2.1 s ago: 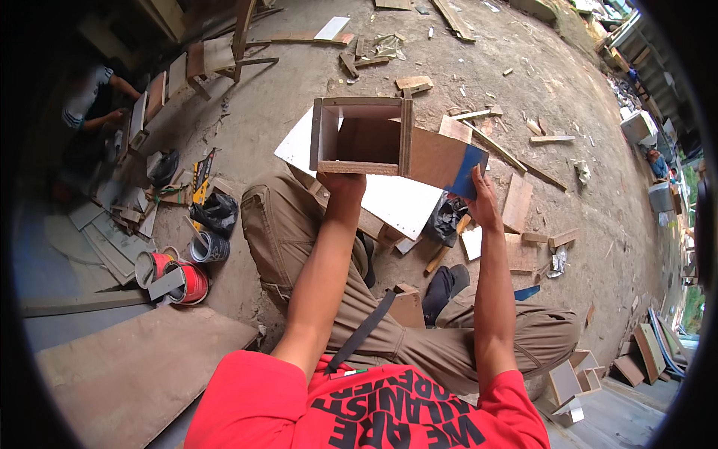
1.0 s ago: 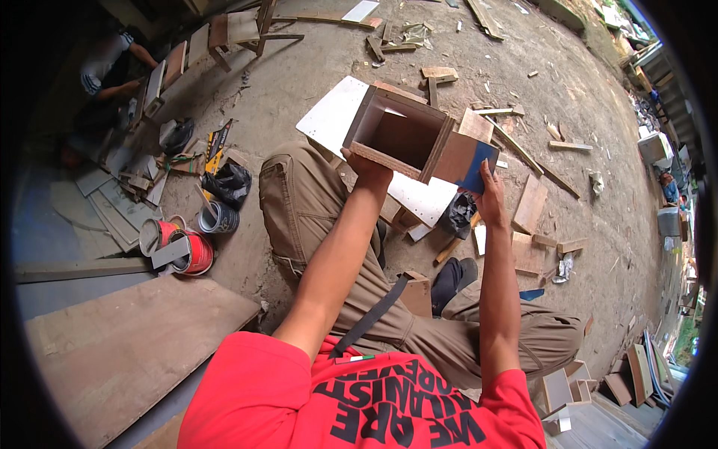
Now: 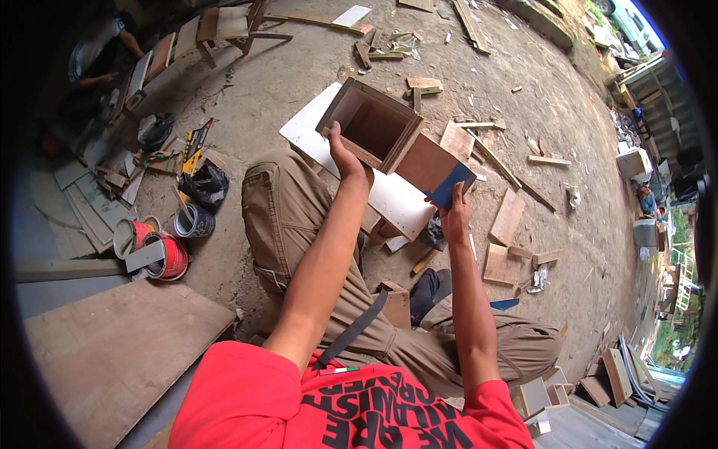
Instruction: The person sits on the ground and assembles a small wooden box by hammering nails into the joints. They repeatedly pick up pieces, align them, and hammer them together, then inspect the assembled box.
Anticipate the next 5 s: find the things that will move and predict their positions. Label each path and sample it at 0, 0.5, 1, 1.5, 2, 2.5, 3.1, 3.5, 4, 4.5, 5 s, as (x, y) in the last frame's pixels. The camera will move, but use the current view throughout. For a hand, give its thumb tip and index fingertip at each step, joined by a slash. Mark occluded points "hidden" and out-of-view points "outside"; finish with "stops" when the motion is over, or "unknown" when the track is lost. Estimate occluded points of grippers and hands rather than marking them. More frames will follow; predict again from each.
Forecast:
small open plywood box: (370, 125) (370, 128) (399, 124) (400, 151) (406, 154) (398, 156) (399, 160) (399, 158) stops
plywood plank with blue end: (417, 161) (414, 169) (413, 196) stops
left hand: (334, 122)/(345, 115) (336, 118)/(351, 111) (360, 102)/(376, 98) (383, 121)/(391, 123) (367, 132)/(382, 135) (363, 136)/(384, 138) (367, 135)/(388, 138) stops
right hand: (462, 183)/(442, 187) (441, 200)/(435, 192) (461, 169)/(440, 169) (435, 180)/(428, 191) (443, 153)/(428, 153) (441, 154)/(425, 159) (436, 159)/(421, 154) (444, 157)/(422, 154) (450, 148)/(421, 147) stops

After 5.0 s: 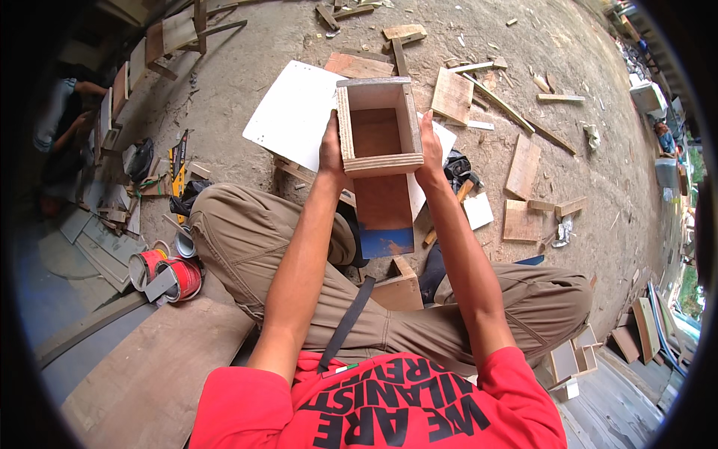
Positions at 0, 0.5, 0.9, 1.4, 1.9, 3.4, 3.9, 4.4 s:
small open plywood box: (378, 126) (378, 126) (376, 127) (374, 123) (371, 123) (379, 105) (376, 117) (381, 123)
left hand: (332, 112)/(356, 106) (332, 114)/(356, 108) (333, 113)/(354, 108) (305, 111)/(322, 107) (317, 110)/(350, 99) (311, 120)/(329, 118) (323, 116)/(350, 118) (333, 123)/(356, 124)
right hand: (432, 111)/(402, 113) (415, 125)/(404, 118) (416, 120)/(400, 116) (441, 103)/(418, 105) (423, 105)/(409, 102) (424, 103)/(426, 113) (432, 113)/(407, 125) (438, 119)/(407, 126)

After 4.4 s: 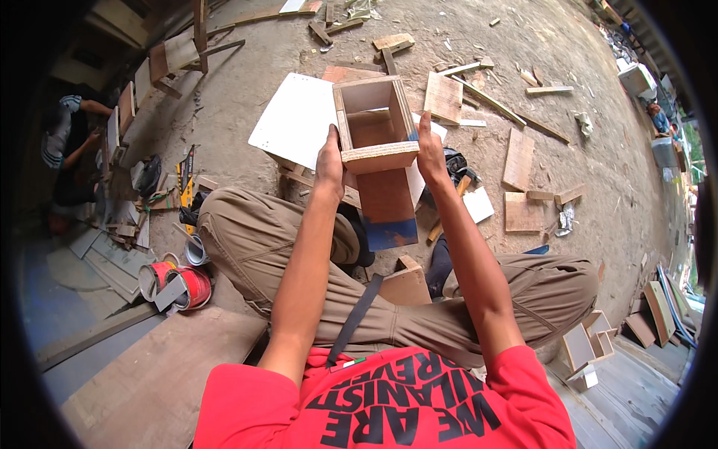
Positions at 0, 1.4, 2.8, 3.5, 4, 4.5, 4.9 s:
small open plywood box: (375, 123) (377, 126) (325, 113) (312, 114) (312, 119) (314, 129) (317, 97)
left hand: (330, 126)/(352, 126) (312, 125)/(332, 126) (266, 118)/(282, 100) (341, 135)/(319, 113) (346, 147)/(328, 131) (351, 161)/(327, 141) (324, 46)/(324, 42)
right hand: (426, 113)/(399, 125) (433, 116)/(407, 124) (382, 98)/(356, 97) (351, 167)/(369, 119) (379, 144)/(401, 110) (379, 146)/(396, 115) (481, 74)/(493, 83)

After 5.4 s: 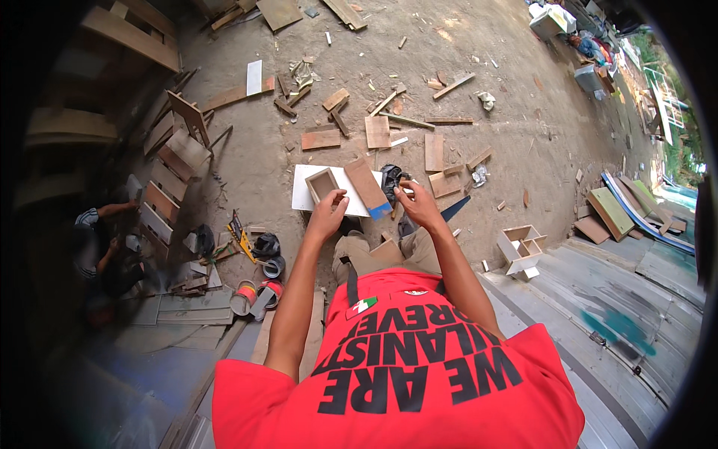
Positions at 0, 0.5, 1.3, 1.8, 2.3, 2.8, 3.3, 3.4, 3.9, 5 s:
small open plywood box: (323, 186) (323, 186) (323, 186) (323, 186) (323, 186) (323, 186) (323, 186) (323, 186) (323, 188) (343, 177)
left hand: (346, 199)/(344, 193) (386, 202)/(385, 197) (397, 184)/(396, 179) (314, 182)/(321, 178) (320, 190)/(326, 185) (369, 221)/(370, 215) (383, 232)/(384, 229) (377, 230)/(377, 228) (347, 198)/(332, 191) (375, 197)/(362, 192)
right hand: (396, 189)/(401, 183) (429, 194)/(428, 186) (438, 187)/(437, 181) (381, 200)/(384, 193) (369, 188)/(370, 181) (417, 188)/(417, 183) (414, 202)/(419, 208) (409, 204)/(414, 208) (378, 204)/(393, 196) (407, 197)/(407, 196)

